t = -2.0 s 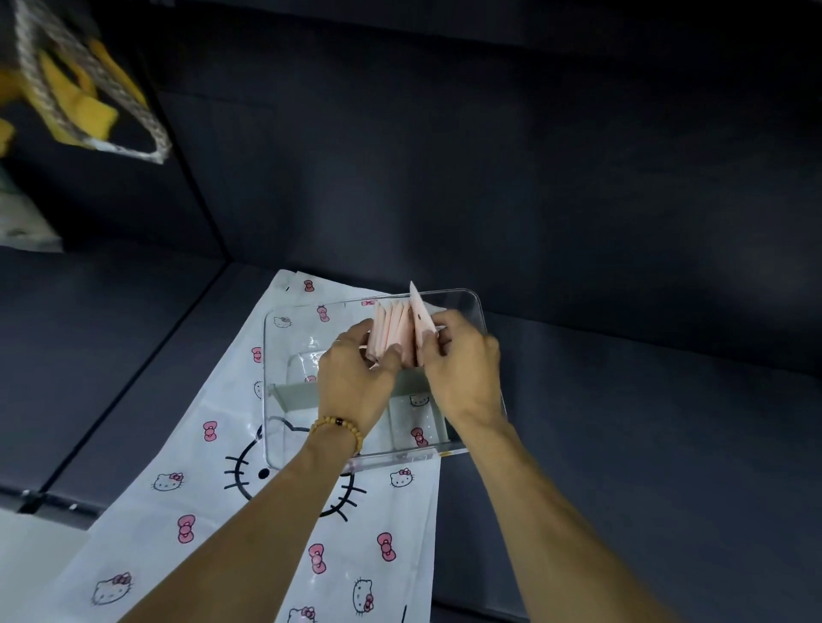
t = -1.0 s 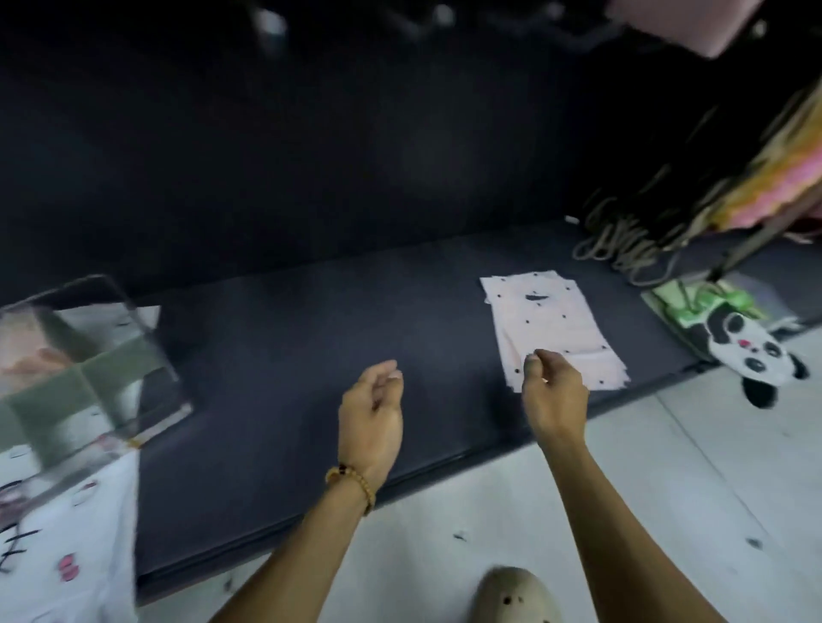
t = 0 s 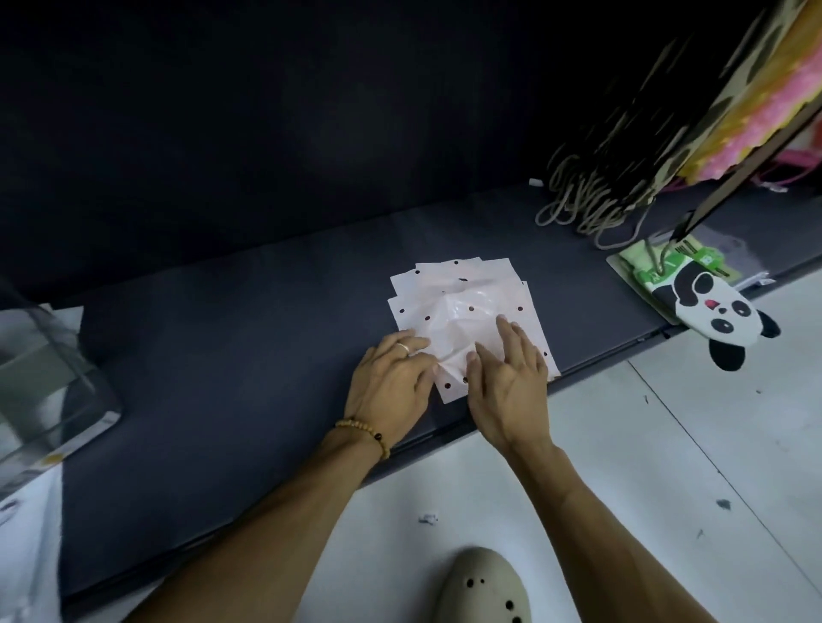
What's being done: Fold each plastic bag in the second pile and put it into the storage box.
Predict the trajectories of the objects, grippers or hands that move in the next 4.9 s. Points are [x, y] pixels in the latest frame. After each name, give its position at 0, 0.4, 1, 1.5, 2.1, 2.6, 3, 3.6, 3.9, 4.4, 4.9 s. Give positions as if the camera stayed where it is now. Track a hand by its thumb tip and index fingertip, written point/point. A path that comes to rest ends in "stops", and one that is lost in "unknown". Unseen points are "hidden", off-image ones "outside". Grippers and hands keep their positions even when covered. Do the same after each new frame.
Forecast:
pink polka-dot plastic bag: [465, 328] [256, 398] [234, 440] [236, 431] [238, 428] [242, 427] [231, 422] [232, 422] [226, 423] [239, 425] [237, 426]
left hand: [428, 365]/[433, 368] [243, 449]/[265, 432] [197, 452]/[206, 441] [193, 434]/[173, 460] [190, 431]/[165, 440] [224, 459]/[229, 411] [223, 459]/[226, 410] [226, 477]/[231, 436] [193, 437]/[207, 434] [195, 415]/[177, 426] [174, 459]/[193, 426]
right hand: [477, 355]/[475, 352] [285, 498]/[292, 413] [280, 431]/[281, 430] [301, 400]/[317, 427] [299, 398]/[308, 416] [305, 399]/[315, 411] [245, 455]/[243, 412] [289, 456]/[273, 435] [280, 415]/[283, 415] [288, 394]/[305, 410] [293, 397]/[300, 379]

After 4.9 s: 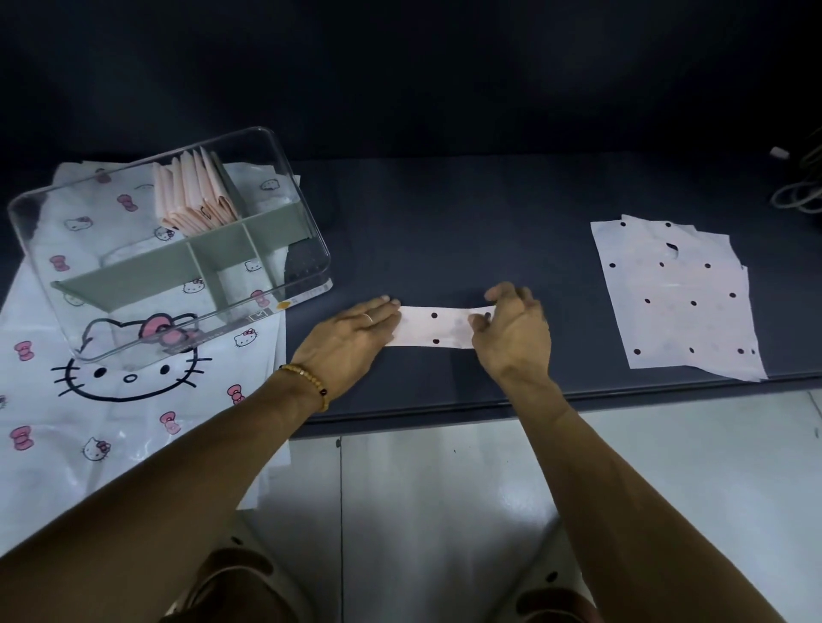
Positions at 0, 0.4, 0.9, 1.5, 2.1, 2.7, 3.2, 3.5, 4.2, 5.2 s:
pink polka-dot plastic bag: [434, 326] [430, 327] [430, 338] [426, 346] [422, 343] [443, 352] [455, 359] [434, 353] [430, 359] [222, 269]
left hand: [371, 338]/[391, 314] [382, 332]/[397, 302] [386, 375]/[381, 360] [405, 373]/[397, 391] [409, 337]/[394, 345] [420, 357]/[418, 349] [436, 368]/[452, 343] [395, 350]/[405, 325] [417, 341]/[420, 341] [198, 310]/[201, 312]
right hand: [483, 317]/[491, 301] [426, 347]/[425, 315] [452, 380]/[448, 355] [430, 384]/[425, 379] [445, 343]/[446, 363] [469, 373]/[469, 351] [470, 375]/[470, 346] [466, 374]/[471, 347] [457, 363]/[459, 332] [227, 276]/[233, 287]

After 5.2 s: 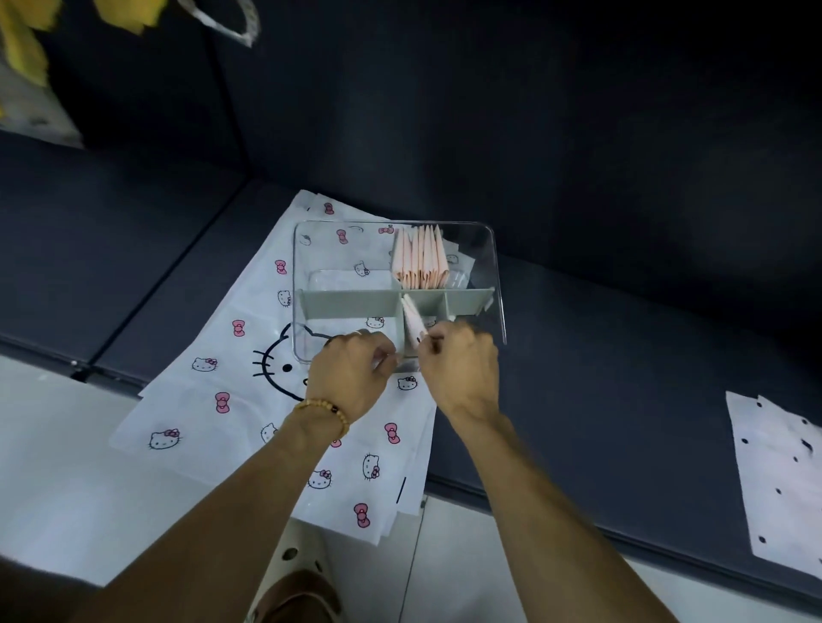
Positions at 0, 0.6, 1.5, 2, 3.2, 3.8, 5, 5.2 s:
pink polka-dot plastic bag: [783, 482] [783, 482] [767, 485] [681, 440] [543, 451] [537, 448] [536, 445] [538, 439]
left hand: [394, 351]/[392, 352] [415, 337]/[421, 336] [779, 543]/[786, 507] [702, 488]/[700, 488] [522, 436]/[512, 441] [526, 455]/[533, 428] [524, 477]/[542, 450] [527, 493]/[532, 457]
right hand: [432, 334]/[429, 343] [495, 345]/[480, 342] [811, 554]/[820, 551] [748, 520]/[753, 510] [617, 475]/[631, 510] [601, 461]/[621, 500] [580, 510]/[583, 477] [595, 490]/[593, 475]

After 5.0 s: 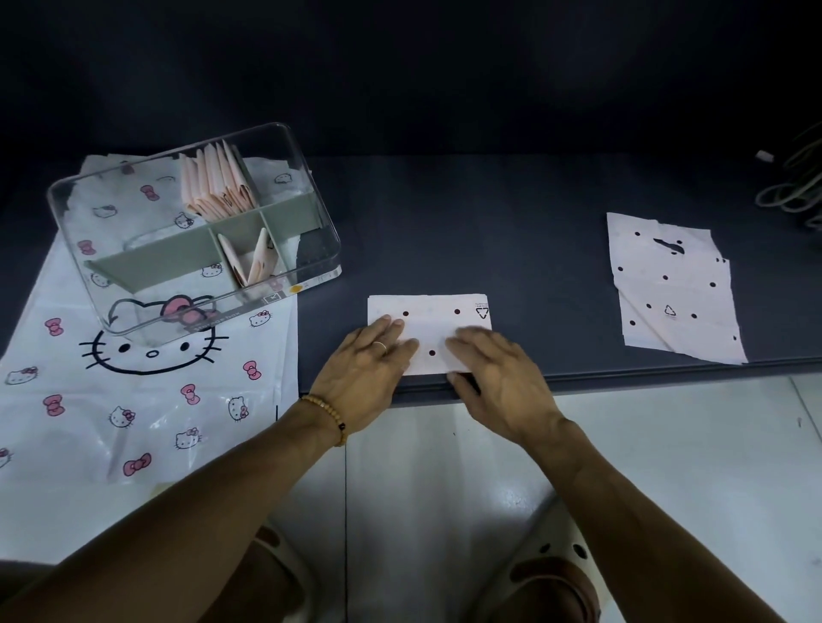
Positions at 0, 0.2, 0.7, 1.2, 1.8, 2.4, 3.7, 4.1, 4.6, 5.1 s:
pink polka-dot plastic bag: [429, 333] [429, 326] [428, 324] [426, 323] [428, 320] [432, 323] [430, 332] [438, 330] [459, 330] [446, 326]
left hand: [400, 363]/[413, 333] [406, 376]/[407, 343] [378, 322]/[363, 340] [376, 317]/[363, 308] [392, 339]/[401, 318] [391, 339]/[395, 319] [422, 323]/[408, 336] [422, 325]/[436, 314] [439, 329]/[453, 313] [409, 320]/[425, 301]
right hand: [456, 372]/[455, 343] [463, 350]/[461, 337] [469, 319]/[475, 315] [475, 305]/[481, 316] [423, 334]/[419, 314] [485, 331]/[485, 305] [451, 332]/[450, 346] [456, 321]/[459, 327] [472, 341]/[475, 320] [475, 343]/[480, 320]

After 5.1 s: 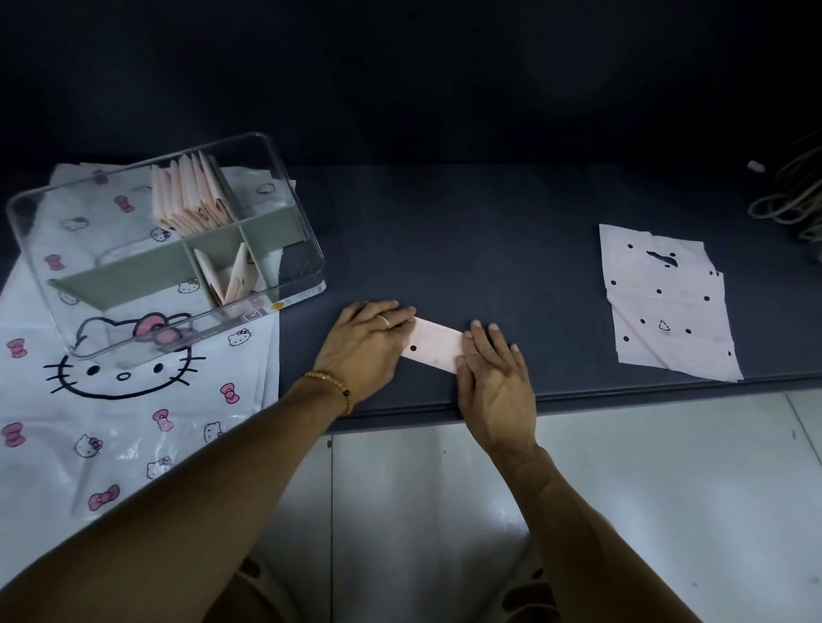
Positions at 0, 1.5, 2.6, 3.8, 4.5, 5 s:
pink polka-dot plastic bag: [229, 276] [214, 266] [214, 274] stops
pink polka-dot plastic bag: [434, 344] [259, 255] [241, 269] stops
pink polka-dot plastic bag: [667, 303] [667, 303] [667, 303] [628, 308] [447, 323] [452, 333]
left hand: [396, 337]/[412, 318] [212, 269]/[198, 270] [206, 273]/[218, 269] [638, 341]/[650, 301] [425, 354]/[434, 352] [405, 331]/[402, 333]
right hand: [465, 361]/[470, 337] [277, 264]/[273, 266] [304, 240]/[287, 245] [695, 330]/[681, 338] [500, 375]/[491, 384] [494, 351]/[507, 365]

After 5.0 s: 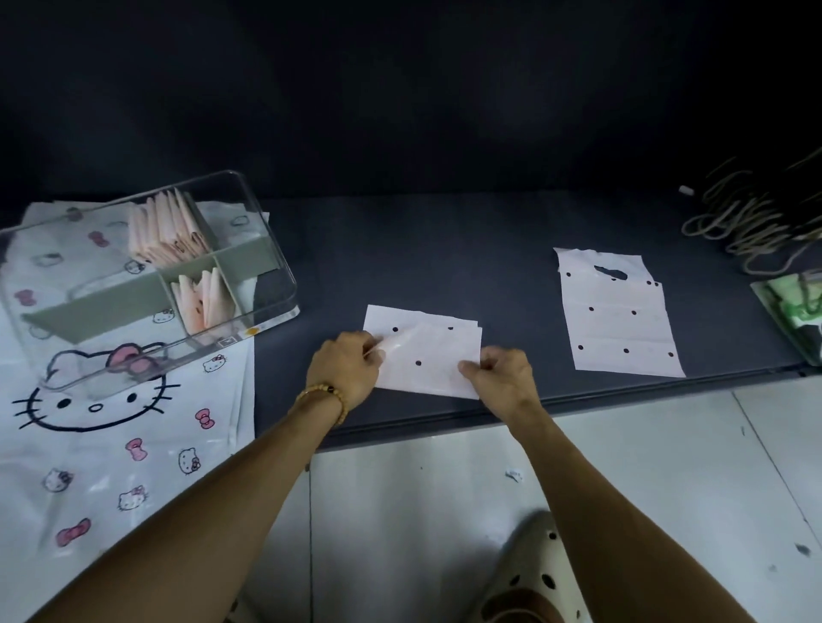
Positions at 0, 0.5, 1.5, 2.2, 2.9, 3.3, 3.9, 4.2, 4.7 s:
pink polka-dot plastic bag: [424, 351] [423, 346] [417, 340] [418, 340] [411, 350] [408, 347] [411, 347] [413, 349] [411, 383]
left hand: [376, 349]/[374, 352] [380, 326]/[355, 331] [393, 380]/[400, 356] [400, 381]/[403, 356] [378, 333]/[365, 338] [364, 341]/[360, 325] [366, 367]/[378, 341] [370, 364]/[377, 339] [377, 461]/[390, 415]
right hand: [460, 364]/[473, 377] [467, 341]/[475, 358] [428, 375]/[425, 344] [427, 388]/[436, 366] [449, 334]/[456, 339] [445, 336]/[459, 343] [392, 374]/[391, 345] [457, 358]/[457, 334] [437, 416]/[421, 393]

